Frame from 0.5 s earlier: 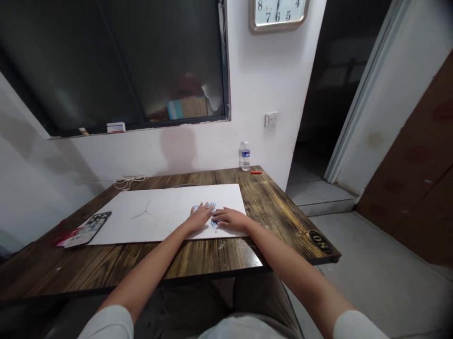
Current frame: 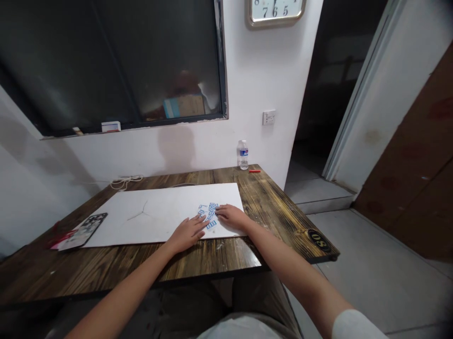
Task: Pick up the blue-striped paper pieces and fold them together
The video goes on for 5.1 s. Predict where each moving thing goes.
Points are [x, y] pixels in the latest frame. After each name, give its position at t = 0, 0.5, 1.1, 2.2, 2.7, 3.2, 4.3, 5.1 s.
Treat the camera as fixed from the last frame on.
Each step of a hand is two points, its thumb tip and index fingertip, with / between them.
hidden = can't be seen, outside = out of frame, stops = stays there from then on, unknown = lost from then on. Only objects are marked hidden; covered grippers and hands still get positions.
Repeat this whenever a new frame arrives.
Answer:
blue-striped paper pieces: [210, 214] [209, 214] [206, 213] [205, 212] [204, 214] [202, 213] stops
left hand: [205, 232]/[210, 221] [205, 214]/[206, 208] [208, 237]/[212, 226] [205, 232]/[208, 221] [204, 223]/[206, 214] [199, 233]/[201, 223] [201, 227]/[200, 216] [199, 232]/[200, 221]

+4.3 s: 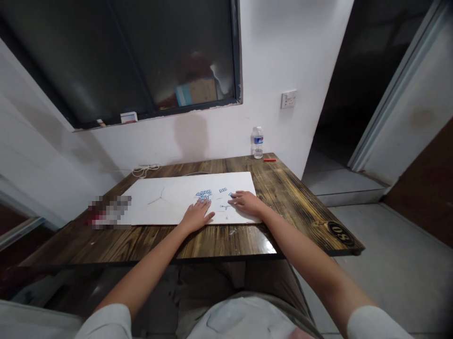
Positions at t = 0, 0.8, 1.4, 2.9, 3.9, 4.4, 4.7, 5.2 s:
blue-striped paper pieces: [212, 197] [213, 198] [219, 198] [220, 201] [216, 201] [222, 200] stops
left hand: [214, 213]/[212, 202] [212, 217]/[213, 206] [219, 191]/[216, 186] [221, 198]/[224, 193] [198, 208]/[196, 200] [218, 196]/[223, 193] [212, 209]/[214, 205] [213, 206]/[212, 200]
right hand: [235, 205]/[228, 203] [233, 208]/[226, 206] [227, 214]/[220, 207] [227, 214]/[221, 204] [234, 217]/[229, 203] [221, 218]/[217, 203] [231, 205]/[227, 194] [229, 221]/[224, 208]

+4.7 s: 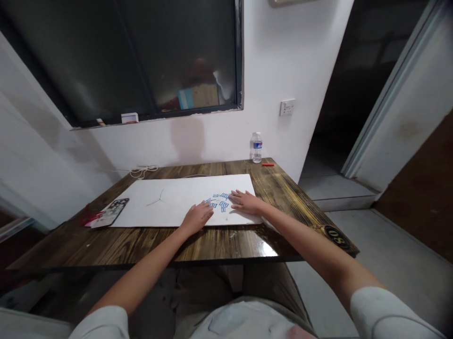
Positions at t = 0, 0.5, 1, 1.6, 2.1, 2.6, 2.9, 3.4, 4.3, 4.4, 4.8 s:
left hand: [212, 211]/[214, 207] [214, 209]/[212, 203] [226, 215]/[227, 207] [223, 207]/[223, 200] [225, 218]/[227, 209] [220, 204]/[220, 198] [225, 209]/[225, 200] [219, 219]/[220, 208] [233, 206]/[234, 198] [232, 210]/[234, 202] [219, 228]/[223, 216]
right hand: [231, 208]/[227, 197] [230, 224]/[224, 211] [234, 204]/[227, 201] [225, 224]/[220, 212] [231, 201]/[227, 196] [225, 222]/[220, 209] [229, 204]/[222, 199] [225, 201]/[221, 196] [237, 201]/[231, 197] [238, 202]/[232, 197] [238, 211]/[233, 203]

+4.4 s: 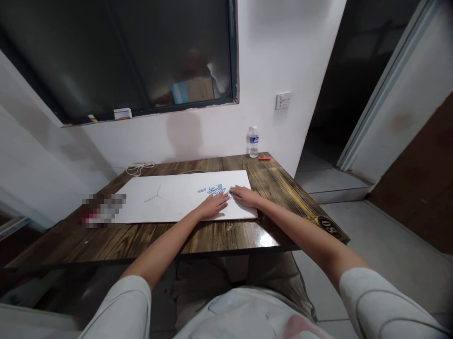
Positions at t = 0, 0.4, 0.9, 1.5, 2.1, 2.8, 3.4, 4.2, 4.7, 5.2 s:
left hand: [228, 204]/[231, 197] [216, 222]/[220, 210] unknown
right hand: [234, 197]/[228, 192] [235, 205]/[229, 198] [227, 220]/[222, 208] [233, 201]/[228, 197] [228, 209]/[223, 200] [224, 214]/[220, 203] [224, 198]/[219, 192] [236, 199]/[228, 197] [227, 193]/[223, 188] [229, 203]/[223, 202]

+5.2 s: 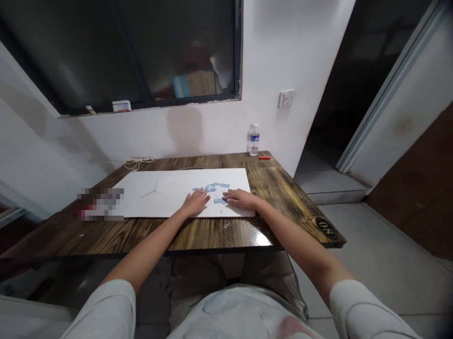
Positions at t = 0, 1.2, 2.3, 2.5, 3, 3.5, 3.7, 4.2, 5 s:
left hand: [208, 197]/[208, 191] [213, 187]/[212, 182] [215, 204]/[216, 195] [216, 206]/[218, 197] [212, 203]/[213, 201] [210, 195]/[210, 190] stops
right hand: [227, 201]/[221, 200] [233, 196]/[227, 196] [230, 202]/[225, 193] [228, 201]/[224, 193] [216, 197]/[213, 194] [222, 191]/[220, 189] [217, 196]/[213, 188] [216, 199]/[213, 191] [215, 198]/[216, 192]

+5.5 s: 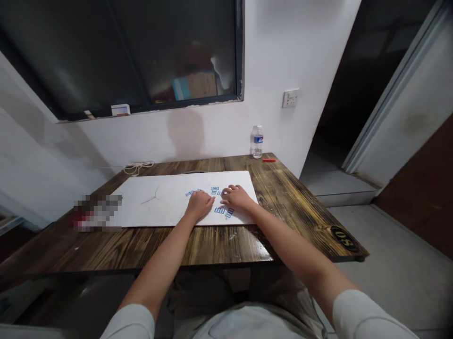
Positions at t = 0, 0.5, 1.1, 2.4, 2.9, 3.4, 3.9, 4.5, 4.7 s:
left hand: [214, 198]/[212, 204] [202, 197]/[207, 195] [208, 198]/[209, 195] [206, 196]/[207, 196] [208, 198]/[208, 195] [206, 197]/[207, 196] [201, 195]/[199, 194] [210, 204]/[215, 202] [210, 205]/[213, 200]
right hand: [220, 202]/[222, 199] [220, 194]/[218, 190] [216, 208]/[212, 201] [232, 190]/[234, 194] [228, 203]/[223, 202] [230, 200]/[225, 196] [229, 202]/[225, 200] [230, 201]/[226, 199] [231, 197]/[228, 196]

